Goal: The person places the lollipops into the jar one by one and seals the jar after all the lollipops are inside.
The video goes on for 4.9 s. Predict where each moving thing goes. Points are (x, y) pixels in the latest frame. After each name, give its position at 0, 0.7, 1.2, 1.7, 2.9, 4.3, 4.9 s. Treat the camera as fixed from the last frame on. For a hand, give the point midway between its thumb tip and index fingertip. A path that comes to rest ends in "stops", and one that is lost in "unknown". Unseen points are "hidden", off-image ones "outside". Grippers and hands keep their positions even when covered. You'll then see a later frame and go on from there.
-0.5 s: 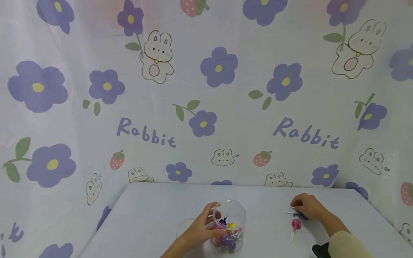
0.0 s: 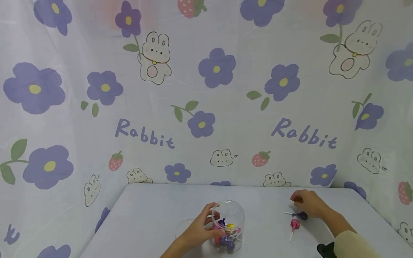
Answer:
purple lollipop: hidden (286, 201) (274, 196) (259, 195) (227, 209) hidden hidden
right hand: (288, 195) (287, 187) (282, 187) (269, 185) (236, 194) (243, 199) (262, 201)

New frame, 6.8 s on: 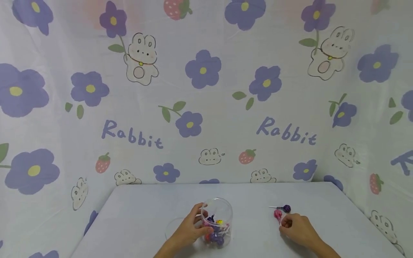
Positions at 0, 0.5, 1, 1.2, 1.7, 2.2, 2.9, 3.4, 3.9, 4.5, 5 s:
pink lollipop: (279, 215) (273, 218) (272, 217) (268, 213) (253, 200) (236, 195) (221, 202) (216, 216) stops
right hand: (278, 218) (279, 214) (280, 210) (276, 206) (261, 194) (247, 187) (233, 191) (229, 194) (235, 193) (253, 189) (266, 188)

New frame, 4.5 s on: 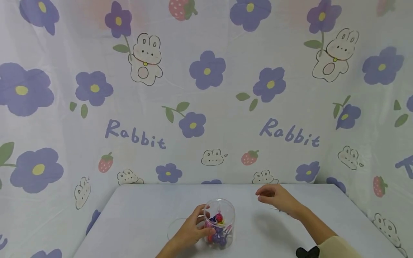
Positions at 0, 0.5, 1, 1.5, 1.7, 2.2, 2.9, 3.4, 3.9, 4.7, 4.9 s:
purple lollipop: (289, 209) (289, 209) (285, 208) (282, 207) (282, 206) (281, 210) (263, 199) (250, 196) (232, 197) (212, 208) (213, 220)
right hand: (256, 190) (269, 190) (272, 197) (272, 200) (272, 200) (275, 195) (269, 187) (258, 184) (242, 184) (223, 191) (223, 187)

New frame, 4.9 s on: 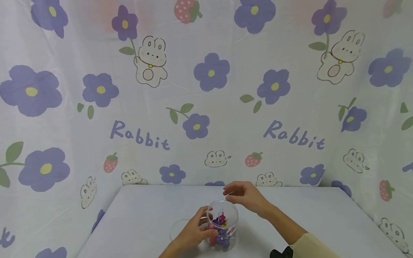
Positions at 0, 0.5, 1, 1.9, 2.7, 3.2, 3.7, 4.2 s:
clear plastic jar lid: (183, 231) (183, 231) (183, 231) (184, 231) (190, 221) (192, 205) (204, 199) (220, 206)
left hand: (219, 209) (219, 209) (219, 210) (189, 220) (198, 209) (204, 196) (213, 190) (229, 198)
right hand: (227, 188) (234, 200) (225, 216) stops

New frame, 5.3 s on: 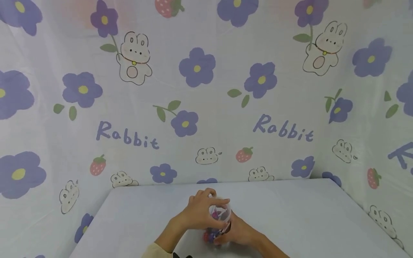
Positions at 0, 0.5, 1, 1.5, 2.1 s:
left hand: (230, 204) (230, 198) (231, 205) (225, 196) (225, 198)

